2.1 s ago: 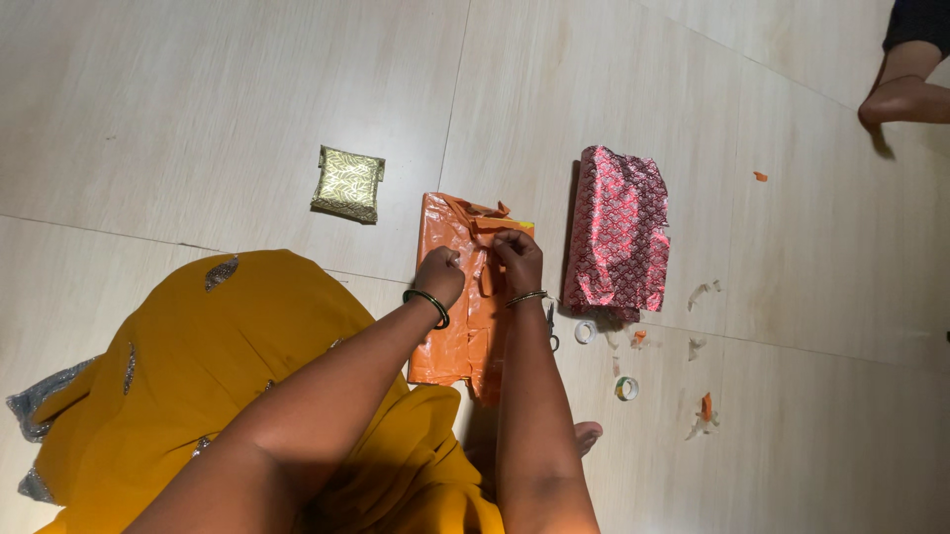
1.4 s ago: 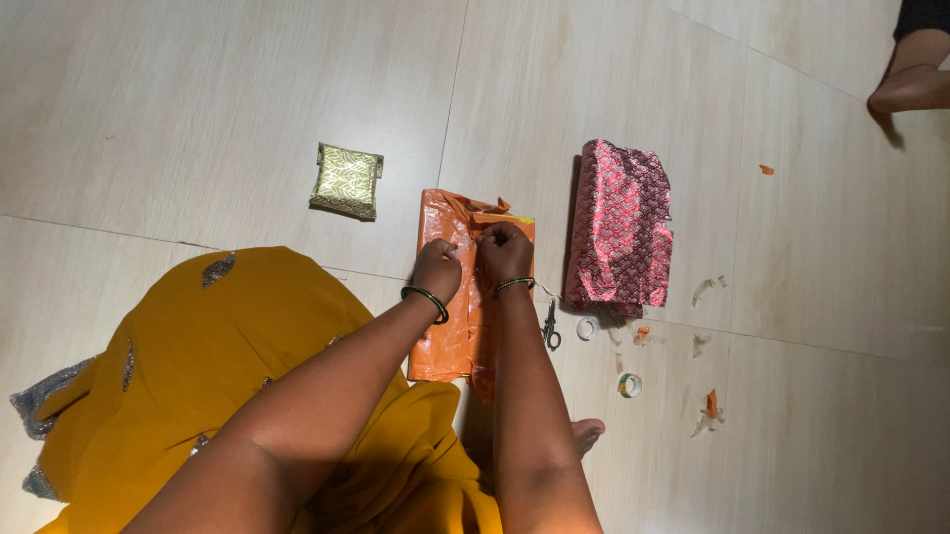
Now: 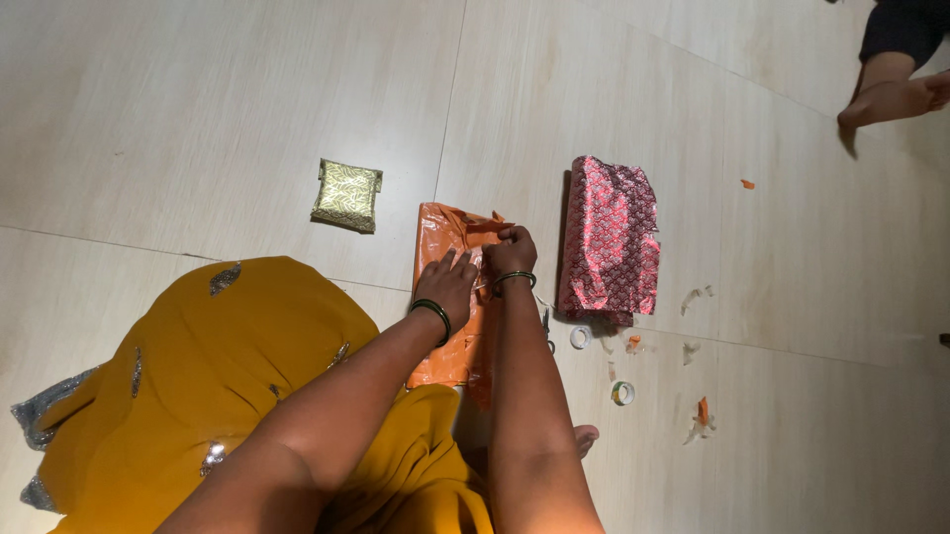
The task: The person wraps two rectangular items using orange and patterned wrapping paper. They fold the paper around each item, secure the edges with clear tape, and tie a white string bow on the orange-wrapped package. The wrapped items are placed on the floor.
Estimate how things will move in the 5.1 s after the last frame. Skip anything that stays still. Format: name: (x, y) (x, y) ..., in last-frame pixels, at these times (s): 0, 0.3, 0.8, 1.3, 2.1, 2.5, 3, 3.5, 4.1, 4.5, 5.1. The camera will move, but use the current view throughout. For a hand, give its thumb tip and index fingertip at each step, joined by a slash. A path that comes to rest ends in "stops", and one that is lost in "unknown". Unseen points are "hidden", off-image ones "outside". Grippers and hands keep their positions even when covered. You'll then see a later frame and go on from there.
piece of clear tape: hidden hidden hidden hidden (502, 290) (497, 313) (498, 314) (497, 318) (501, 317) (499, 322) (505, 316)
left hand: (461, 298)/(470, 265) (459, 292)/(470, 261) (454, 287)/(469, 262) (454, 275)/(463, 253) (499, 289)/(484, 297) (495, 318)/(489, 315) (493, 319)/(488, 318) (492, 317)/(487, 316) (496, 313)/(484, 315) (495, 309)/(481, 306) (500, 315)/(492, 311)
right hand: (483, 247)/(500, 239) (493, 246)/(507, 239) (493, 246)/(511, 243) (513, 243)/(517, 240) (528, 302)/(518, 292) (509, 312)/(510, 305) (507, 319)/(510, 300) (520, 317)/(519, 314) (512, 322)/(516, 315) (504, 327)/(508, 321) (520, 326)/(518, 315)

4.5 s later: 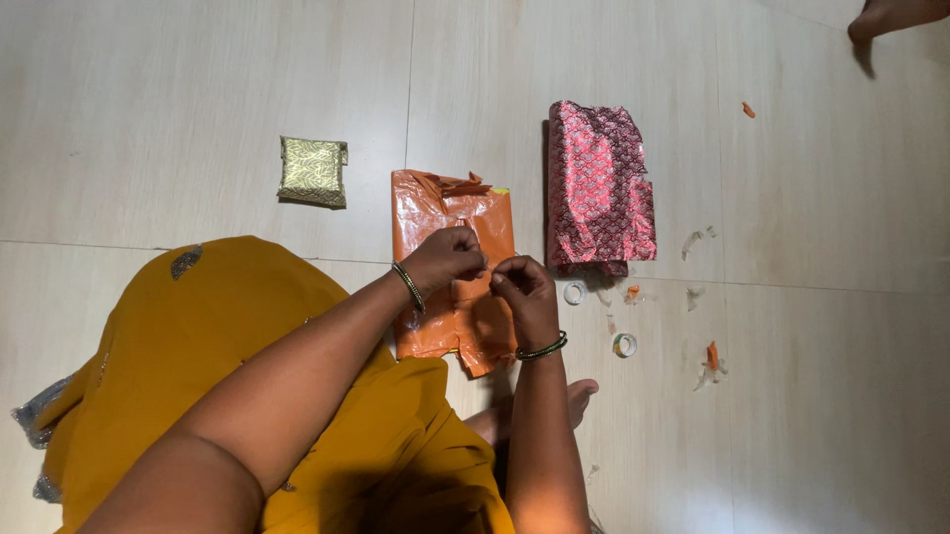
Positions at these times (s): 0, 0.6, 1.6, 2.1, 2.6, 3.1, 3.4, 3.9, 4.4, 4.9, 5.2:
piece of clear tape: (490, 271) (496, 266) (491, 268) (500, 265) (500, 261) (492, 266) (484, 271) (480, 254) (469, 244) (465, 241) hidden
left hand: (485, 259)/(471, 258) (489, 264)/(481, 261) (490, 265)/(474, 261) (493, 260)/(480, 256) (492, 259)/(501, 242) (483, 267)/(479, 263) (472, 274)/(467, 272) (470, 256)/(460, 258) (450, 237)/(448, 239) (451, 244)/(442, 239) (451, 250)/(444, 236)
right hand: (495, 276)/(498, 270) (513, 276)/(510, 265) (511, 270)/(510, 270) (513, 264)/(519, 258) (506, 268)/(507, 259) (495, 269)/(503, 258) (490, 270)/(497, 260) (490, 250)/(493, 245) (480, 239)/(480, 235) (473, 243)/(486, 239) (474, 251)/(499, 245)

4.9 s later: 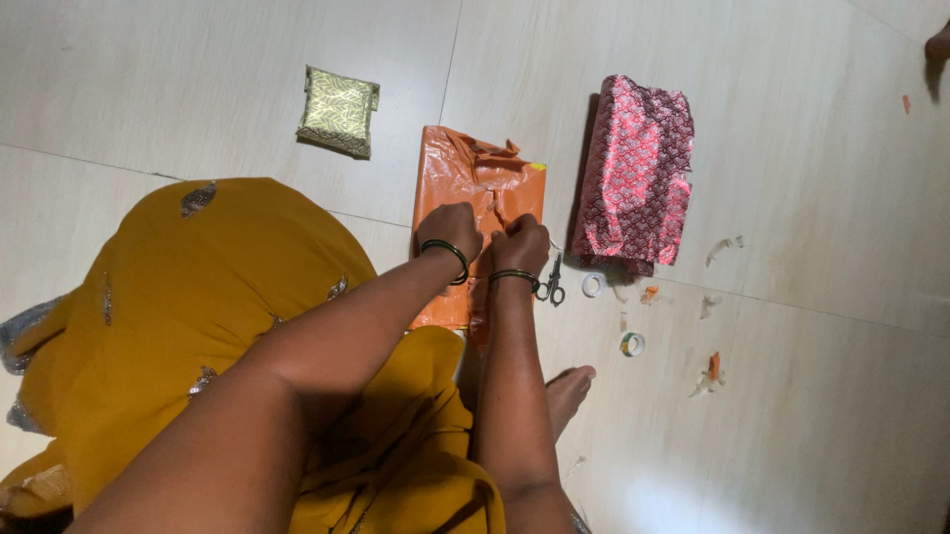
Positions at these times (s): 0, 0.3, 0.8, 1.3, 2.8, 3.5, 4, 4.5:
orange wrapped package: (475, 233) (475, 233) (475, 233) (475, 233) (533, 225) (472, 233) (477, 226) (524, 221)
left hand: (475, 233)/(465, 225) (473, 239)/(469, 222) (474, 252)/(474, 247) (480, 237)/(487, 234) (483, 158)/(486, 181) (438, 164)/(409, 169) (456, 175)/(429, 184) (491, 183)/(495, 176)
right hand: (496, 235)/(512, 234) (496, 243)/(523, 241) (501, 241)/(524, 238) (516, 242)/(529, 236) (531, 230)/(539, 229) (515, 256)/(529, 252) (516, 250)/(523, 245) (572, 239)/(645, 226)

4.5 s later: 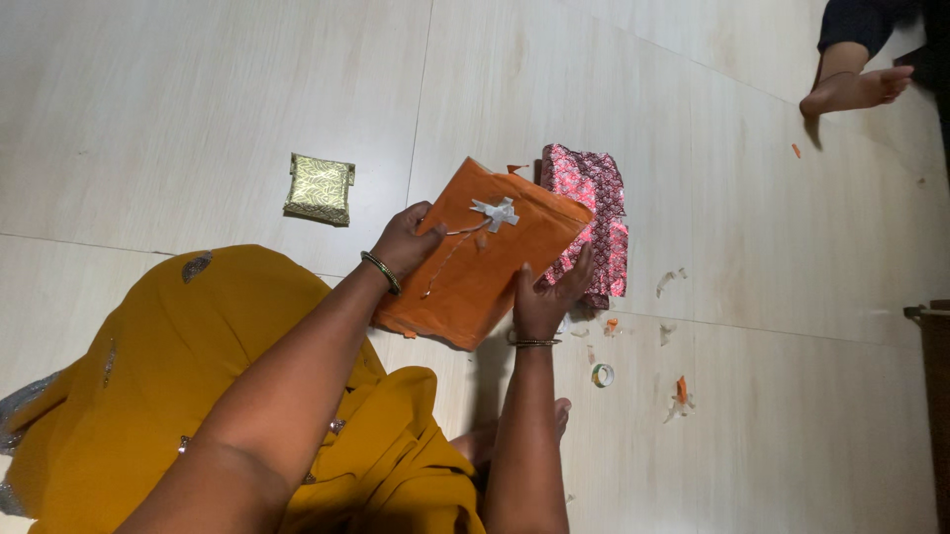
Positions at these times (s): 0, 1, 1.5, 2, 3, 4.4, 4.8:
orange wrapped package: (478, 255) (445, 281) (444, 281) (444, 283) (460, 266) (452, 248) (455, 244)
left hand: (445, 227)/(449, 221) (416, 234)/(409, 241) (411, 237)/(380, 227) (397, 237)/(377, 230) (408, 294)/(384, 301) (399, 286)/(392, 289) (401, 281)/(392, 277)
right hand: (526, 267)/(586, 246) (507, 228)/(498, 227) (493, 221)/(531, 239) (504, 227)/(525, 243) (477, 311)/(508, 308) (423, 326)/(446, 292) (418, 311)/(437, 290)

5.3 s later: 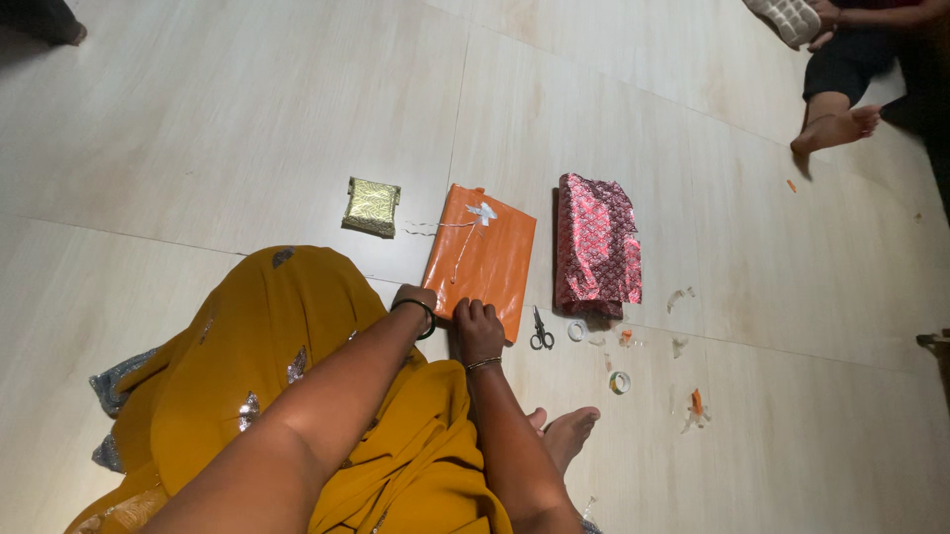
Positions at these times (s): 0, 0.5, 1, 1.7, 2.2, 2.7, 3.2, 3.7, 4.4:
orange wrapped package: (479, 264) (476, 268) (477, 270) (475, 266) (481, 272) (479, 273) (452, 230) (441, 217) (444, 220)
left hand: (431, 296)/(432, 298) (431, 302)/(416, 298) (426, 303)/(400, 286) (423, 296)/(412, 295) (360, 211)/(359, 216) (378, 254)/(392, 182) (363, 227)/(362, 189) (357, 227)/(362, 169) (351, 217)/(351, 161)
right hand: (457, 315)/(463, 301) (494, 314)/(504, 304) (496, 322)/(519, 310) (505, 315)/(517, 310) (489, 315)/(535, 293) (451, 353)/(487, 298) (428, 313)/(459, 255) (420, 299)/(448, 240) (469, 270)/(503, 246)

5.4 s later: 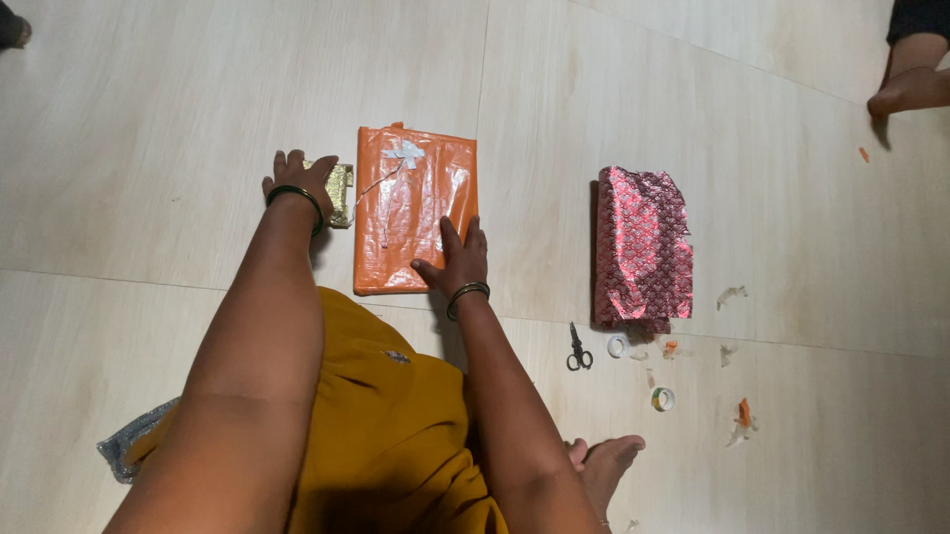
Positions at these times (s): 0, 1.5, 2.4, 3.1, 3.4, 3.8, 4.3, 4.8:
pink patterned foil package: (644, 248) (636, 250) (524, 322) (528, 332) (524, 326) (530, 335) (524, 338) (526, 354)
small black scissors: (577, 349) (577, 349) hidden (577, 361) (577, 347) (616, 362) (610, 377) (610, 377)
left hand: (320, 216)/(333, 157) (485, 359)/(483, 338) (494, 329)/(482, 303) (489, 345)/(474, 315) (487, 348)/(467, 313) (488, 346)/(474, 314) (486, 373)/(478, 324) (480, 398)/(476, 338)
right hand: (412, 268)/(448, 219) (596, 271)/(655, 253) (500, 341)/(554, 320) (569, 358)/(575, 351) (559, 378)/(567, 352) (588, 361)/(602, 356) (544, 345)/(549, 342) (551, 359)/(553, 362)

